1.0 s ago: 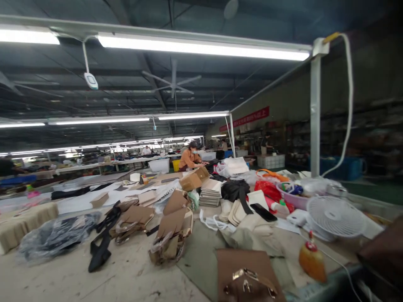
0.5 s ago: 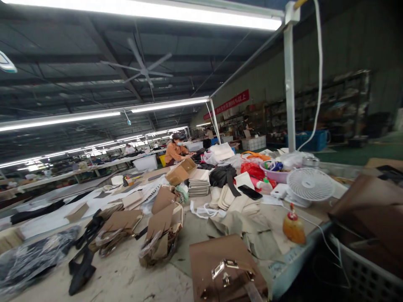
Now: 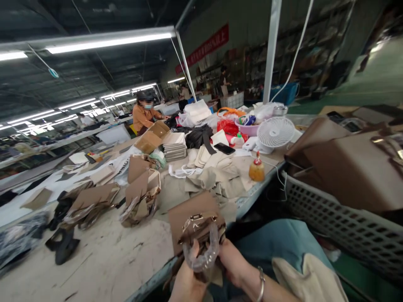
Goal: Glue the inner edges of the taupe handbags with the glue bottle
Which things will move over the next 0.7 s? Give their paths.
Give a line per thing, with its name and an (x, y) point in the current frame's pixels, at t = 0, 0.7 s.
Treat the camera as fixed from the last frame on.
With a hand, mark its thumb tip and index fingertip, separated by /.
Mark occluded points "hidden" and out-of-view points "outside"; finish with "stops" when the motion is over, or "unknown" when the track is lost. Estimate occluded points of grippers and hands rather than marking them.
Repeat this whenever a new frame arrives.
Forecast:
right hand: (203, 245)/(201, 243) (215, 247)/(212, 233)

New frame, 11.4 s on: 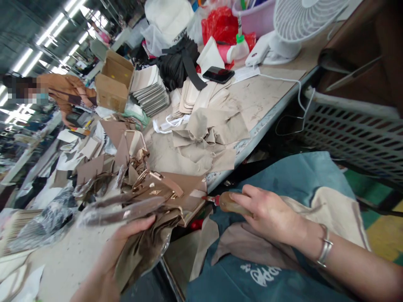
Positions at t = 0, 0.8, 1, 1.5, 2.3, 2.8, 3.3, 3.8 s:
taupe handbag with gold clasp: (161, 210) (167, 198) (166, 198) (165, 196) (166, 192) (166, 187) (170, 179) (175, 172)
amber glue bottle with red nozzle: (233, 203) (236, 205) (236, 204) (239, 195) (237, 197) (237, 188) (238, 184) (239, 181)
left hand: (158, 217)/(164, 208) (164, 202)/(171, 189) (164, 202)/(171, 190) (164, 200)/(171, 187) (166, 197)/(173, 185) (166, 194)/(172, 184) (171, 180)/(177, 173) (175, 174)/(182, 168)
right hand: (246, 209)/(230, 200) (248, 213)/(235, 205) (249, 213)/(235, 206) (254, 206)/(239, 199) (254, 202)/(238, 196) (252, 196)/(237, 187) (254, 189)/(238, 180) (252, 187)/(238, 182)

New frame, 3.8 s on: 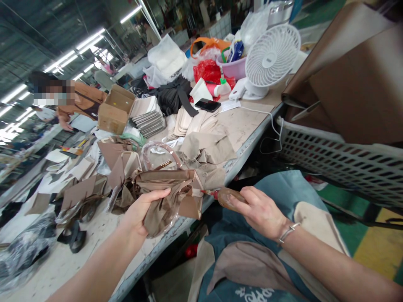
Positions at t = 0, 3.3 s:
amber glue bottle with red nozzle: (230, 199) (227, 170)
right hand: (242, 204)/(229, 200) (241, 175)/(230, 165)

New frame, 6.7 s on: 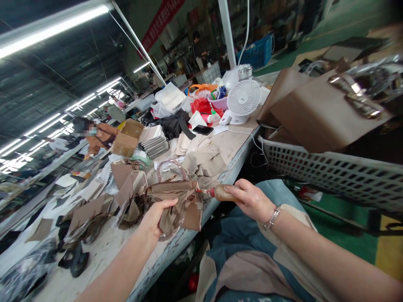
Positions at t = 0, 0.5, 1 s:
amber glue bottle with red nozzle: (224, 193) (225, 204) (225, 207)
right hand: (235, 196)/(225, 190) (234, 206)/(224, 201) (230, 211)/(222, 204)

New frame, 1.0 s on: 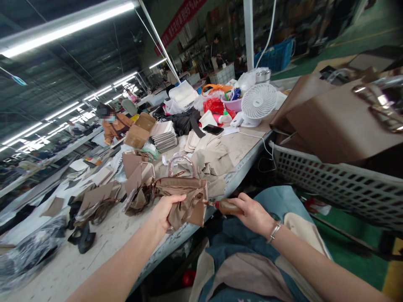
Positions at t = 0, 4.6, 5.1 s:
taupe handbag with gold clasp: (183, 200) (94, 208) (94, 208)
amber glue bottle with red nozzle: (229, 206) (231, 140) (231, 140)
left hand: (185, 199)/(189, 198) (193, 224)/(195, 219) (214, 191)/(217, 185)

